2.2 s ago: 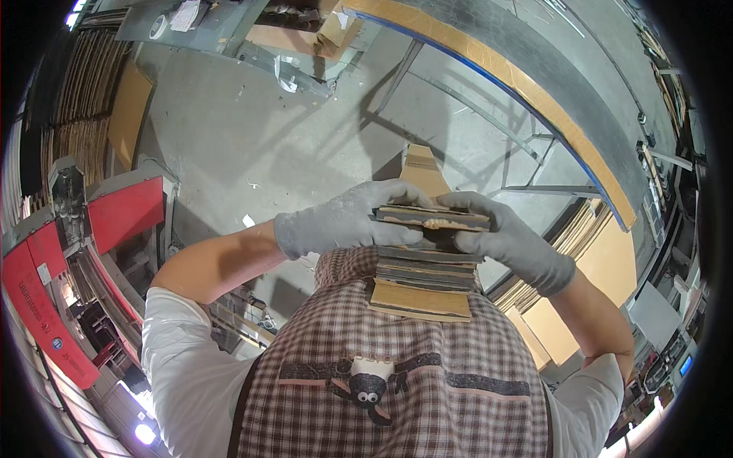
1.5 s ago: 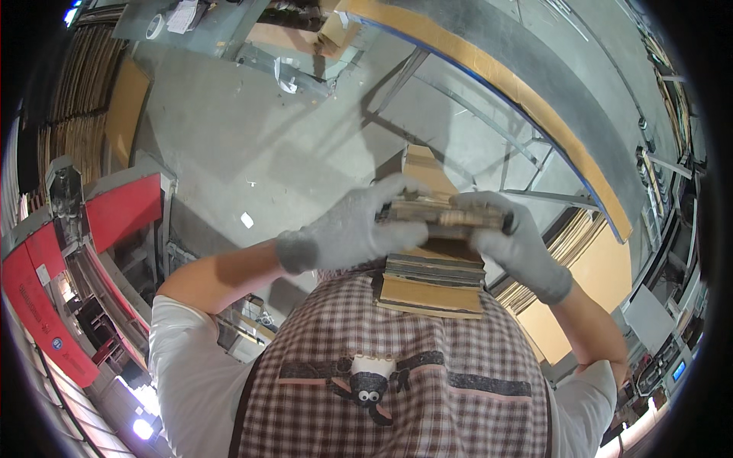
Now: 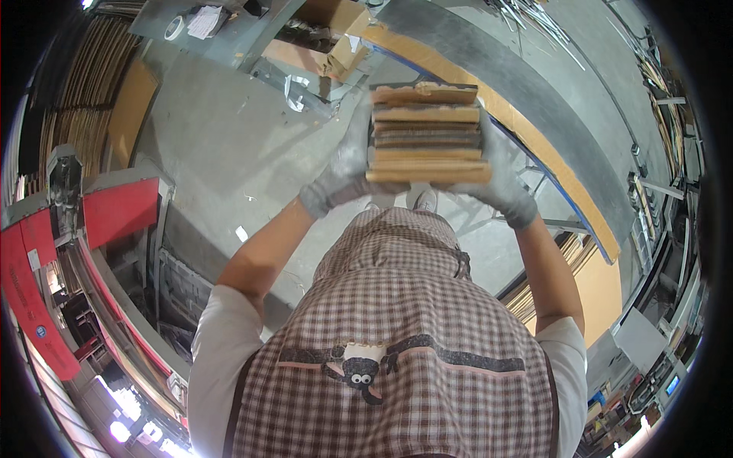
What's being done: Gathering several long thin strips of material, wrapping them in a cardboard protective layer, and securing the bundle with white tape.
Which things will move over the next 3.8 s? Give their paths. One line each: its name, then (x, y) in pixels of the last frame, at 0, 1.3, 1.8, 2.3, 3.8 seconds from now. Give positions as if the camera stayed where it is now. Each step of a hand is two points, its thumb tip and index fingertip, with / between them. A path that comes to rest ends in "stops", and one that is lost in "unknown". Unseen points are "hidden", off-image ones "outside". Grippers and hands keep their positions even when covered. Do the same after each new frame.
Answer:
long cardboard-covered strip bundle with label: (426, 135) (459, 70) outside outside outside
roll of white tape: hidden hidden (589, 184) (472, 68) outside
left hand: (378, 111)/(392, 112) (476, 191)/(489, 113) outside outside (340, 9)/outside

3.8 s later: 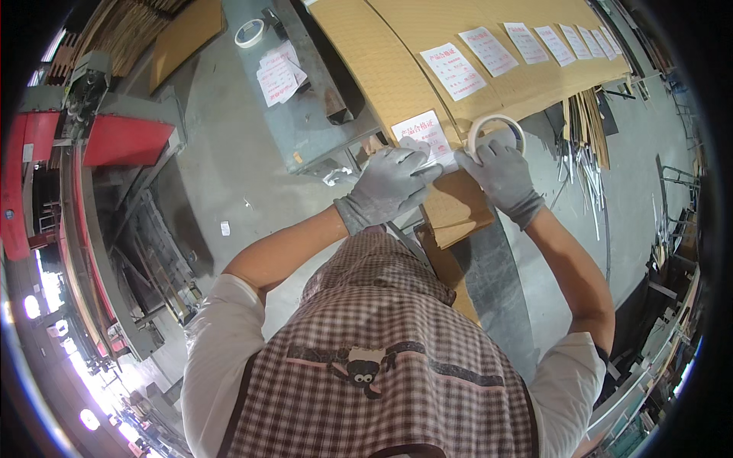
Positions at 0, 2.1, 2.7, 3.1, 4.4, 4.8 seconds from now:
long cardboard-covered strip bundle with label: (421, 37) (421, 37) (426, 7) (445, 36) (455, 94) (468, 104)
roll of white tape: (497, 139) (525, 283) (486, 38) (479, 44) (519, 182) (536, 204)
left hand: (423, 191)/(438, 172) (458, 150)/(451, 135) (449, 135)/(443, 94) (462, 130)/(461, 130) (476, 170)/(455, 155) (547, 229)/(531, 187)
right hand: (476, 170)/(465, 155) (513, 281)/(519, 277) (478, 62)/(471, 48) (466, 56)/(458, 47) (510, 184)/(504, 166) (554, 231)/(533, 163)

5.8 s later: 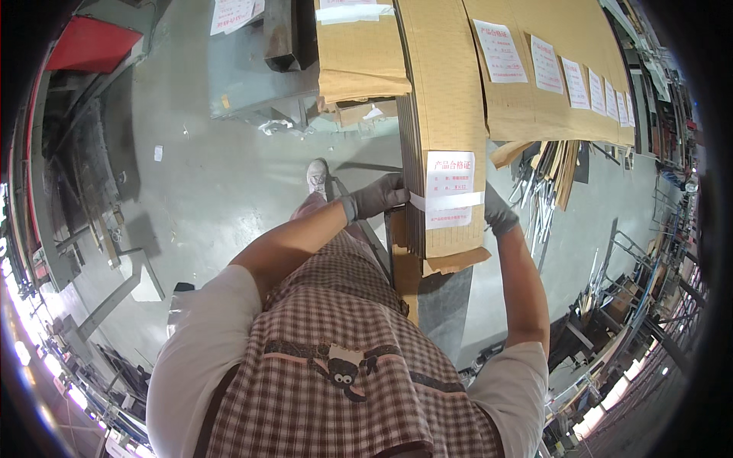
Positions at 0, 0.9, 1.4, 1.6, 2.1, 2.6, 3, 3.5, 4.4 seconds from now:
long cardboard-covered strip bundle with label: (442, 103) (442, 110) (448, 188) (454, 197) (456, 171) (451, 155) (454, 140) (451, 210) (446, 274)
roll of white tape: (483, 213) (480, 191) (504, 205) (513, 201) (436, 195) (373, 192) (475, 201) (494, 222) (496, 215)
left hand: (415, 192)/(425, 182) (458, 220)/(470, 176) (429, 215)/(419, 208) (431, 229)/(422, 218) (407, 187)/(402, 180) (378, 204)/(375, 209) (472, 219)/(473, 191) (419, 207)/(408, 188) (412, 234)/(406, 226)
right hand: (448, 193)/(441, 168) (485, 196)/(482, 190) (487, 236)/(477, 233) (484, 237)/(473, 212) (462, 178)/(455, 161) (423, 210)/(444, 186) (485, 213)/(484, 176) (481, 213)/(477, 212) (498, 222)/(480, 203)

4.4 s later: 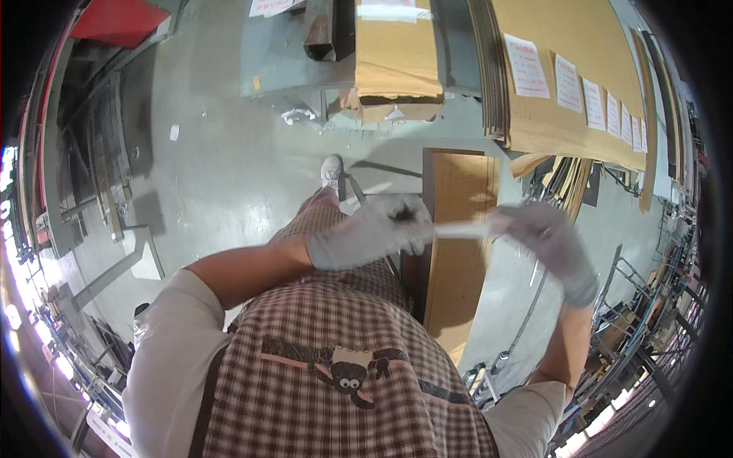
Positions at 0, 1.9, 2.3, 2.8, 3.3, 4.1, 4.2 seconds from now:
long cardboard-covered strip bundle with label: (456, 275) (453, 276) (397, 362) (320, 325) (312, 289) (292, 8) outside
roll of white tape: (510, 223) (446, 391) hidden hidden hidden (446, 236) (451, 216)
left hand: (428, 232)/(422, 224) (406, 356)/(439, 349) (347, 366)/(404, 369) (279, 326)/(308, 277) (271, 289)/(285, 252) (310, 62)/(281, 31) (323, 35)/(294, 9)
right hand: (510, 230)/(495, 210) (458, 397)/(473, 398) outside (302, 342)/(350, 300) (308, 314)/(335, 269) (409, 254)/(428, 196) (413, 237)/(435, 178)

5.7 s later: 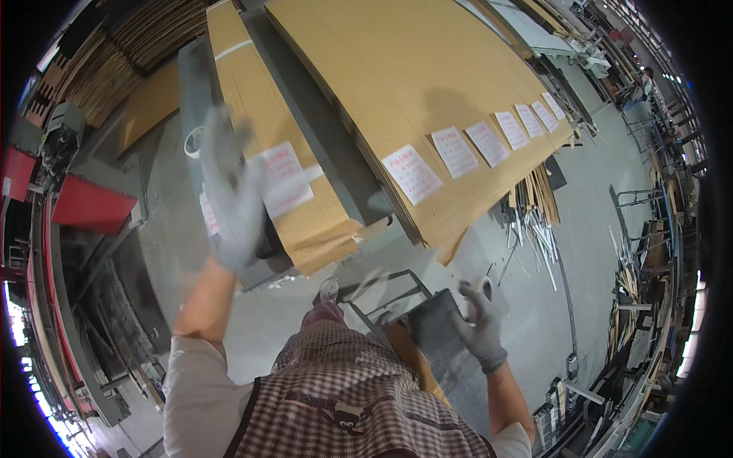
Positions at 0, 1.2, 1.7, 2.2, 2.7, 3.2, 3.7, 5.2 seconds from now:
long cardboard-covered strip bundle with label: (357, 103) (395, 181) (395, 190) (395, 176) (395, 176) (395, 176) (395, 176) (427, 212)
roll of white tape: (486, 295) (448, 145) (512, 196) (501, 238) (513, 263) (510, 263) (490, 280) hidden
scrap of brown paper: (450, 246) (450, 246) (450, 246) (474, 239) (501, 280) (367, 328) (371, 365) (327, 312)
left hand: (265, 154)/(230, 119) (419, 281)/(418, 272) (421, 293)/(388, 274) (457, 203)/(456, 200) (501, 275)/(508, 260) (367, 323)/(367, 303) (377, 363)/(393, 342) (433, 298)/(437, 278)
right hand: (450, 315)/(463, 288) (432, 160)/(425, 147) (490, 213)/(488, 198) (476, 239)/(481, 238) (506, 282)/(498, 260) (511, 271)/(505, 248) (494, 289)/(484, 272) (463, 262)/(455, 256)

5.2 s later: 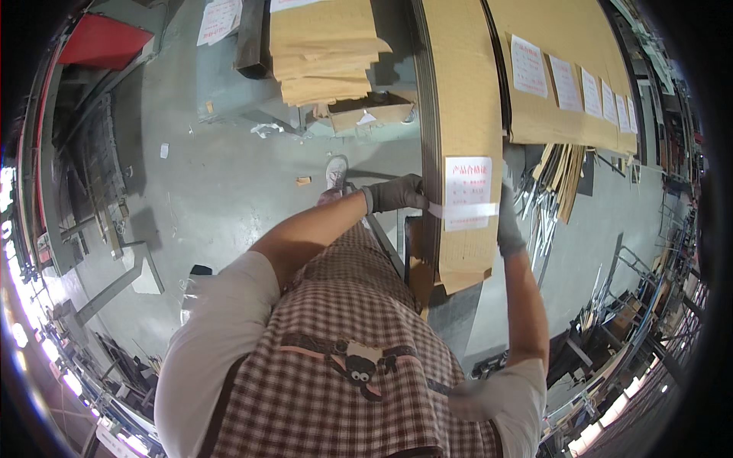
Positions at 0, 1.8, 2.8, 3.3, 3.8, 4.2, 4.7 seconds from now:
long cardboard-covered strip bundle with label: (464, 114) (460, 158) (460, 139) (477, 130) (466, 177) (454, 256) (459, 269)
roll of white tape: hidden hidden hidden (490, 201) (500, 162) (496, 208) (518, 215)
left hand: (429, 209)/(440, 191) (435, 176)/(428, 180) (424, 189)/(430, 195) (481, 219)/(484, 199) (458, 168)/(426, 137) (464, 192)/(436, 158) (416, 232)/(414, 231)
right hand: (480, 186)/(473, 176) (489, 217)/(484, 211) (440, 204)/(455, 187) (503, 221)/(512, 160) (488, 166)/(483, 157) (476, 213)/(471, 202) (508, 222)/(500, 203)

